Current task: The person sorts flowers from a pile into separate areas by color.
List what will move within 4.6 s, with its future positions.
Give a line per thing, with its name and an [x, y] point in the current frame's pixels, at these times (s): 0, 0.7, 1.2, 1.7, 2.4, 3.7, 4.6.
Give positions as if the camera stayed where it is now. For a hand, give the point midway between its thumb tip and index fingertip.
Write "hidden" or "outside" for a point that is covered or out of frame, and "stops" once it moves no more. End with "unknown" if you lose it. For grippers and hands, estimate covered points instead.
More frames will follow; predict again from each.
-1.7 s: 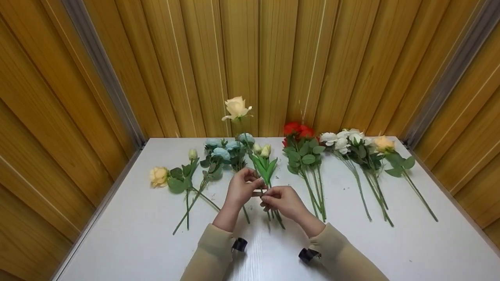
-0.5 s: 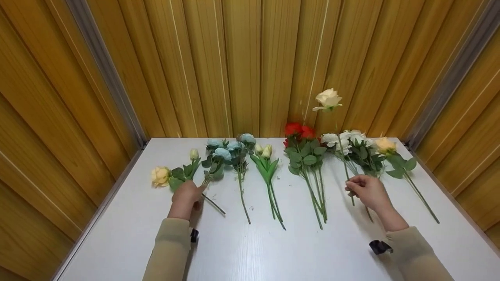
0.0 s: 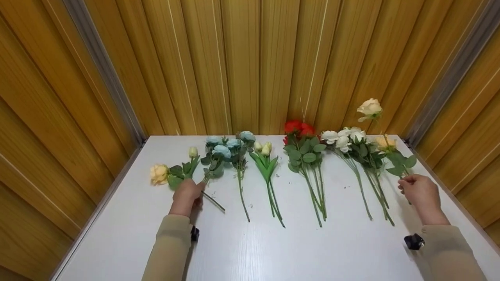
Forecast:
cream rose with bare stem: [387, 146] [409, 165] [409, 165] [409, 166] [413, 169] stops
peach rose with leafy stem: [177, 180] [180, 176] [187, 170] [188, 163] [198, 155] [266, 160] [326, 126]
left hand: [206, 194] [202, 193] [199, 181] [199, 178] [213, 169] [281, 181] [232, 185]
right hand: [404, 184] [433, 200] unknown

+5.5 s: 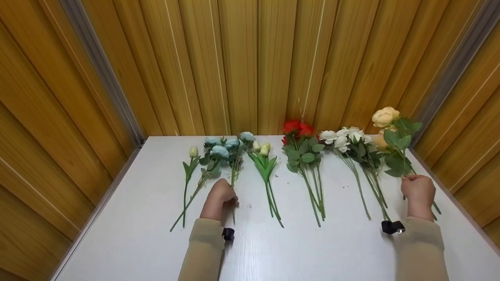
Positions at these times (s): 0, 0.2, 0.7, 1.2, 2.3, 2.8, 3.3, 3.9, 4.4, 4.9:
peach rose with leafy stem: [399, 147] [400, 152] [400, 161] stops
blue flower sprig: [236, 165] [235, 165] [235, 165] [232, 162] [217, 144] [240, 140] [240, 147] [235, 161] [234, 166] [233, 166]
blue flower sprig: [208, 172] [208, 172] [208, 172] [208, 172] [208, 172] [208, 172] [208, 172] [208, 172] [196, 175] [196, 176]
left hand: [238, 197] [237, 186] [238, 185] [235, 182] [224, 168] [249, 167] [249, 172] [198, 184] [194, 192] [197, 192]
right hand: [410, 182] [414, 190] [419, 200] [409, 185] [345, 165] [268, 190] [250, 199] [244, 204] [242, 208] [241, 209]

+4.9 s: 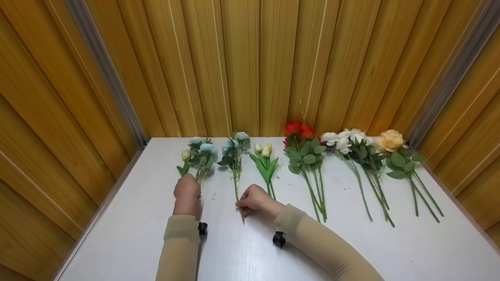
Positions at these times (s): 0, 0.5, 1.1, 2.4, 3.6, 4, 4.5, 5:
blue flower sprig: [199, 171] [199, 163] [213, 154] [237, 158] [231, 165] stops
single cream tulip: [184, 173] [184, 173] [184, 173] [192, 176] [193, 179] [189, 169] [200, 155] [239, 155]
left hand: [199, 193] [204, 183] [224, 172] [201, 191] [199, 192] [198, 182] [211, 169] [248, 171]
right hand: [242, 210] [241, 211] [229, 200] [244, 204] [242, 209] [243, 208] [245, 197] [252, 196]

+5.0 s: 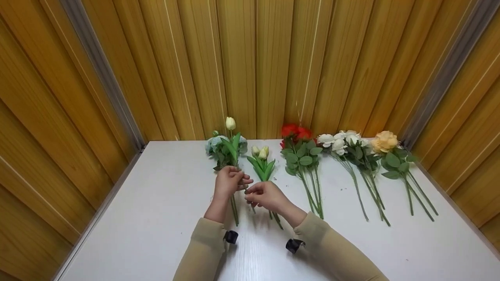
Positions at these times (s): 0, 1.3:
single cream tulip: [234, 156] [259, 179]
left hand: [246, 173] [267, 193]
right hand: [250, 198] [273, 216]

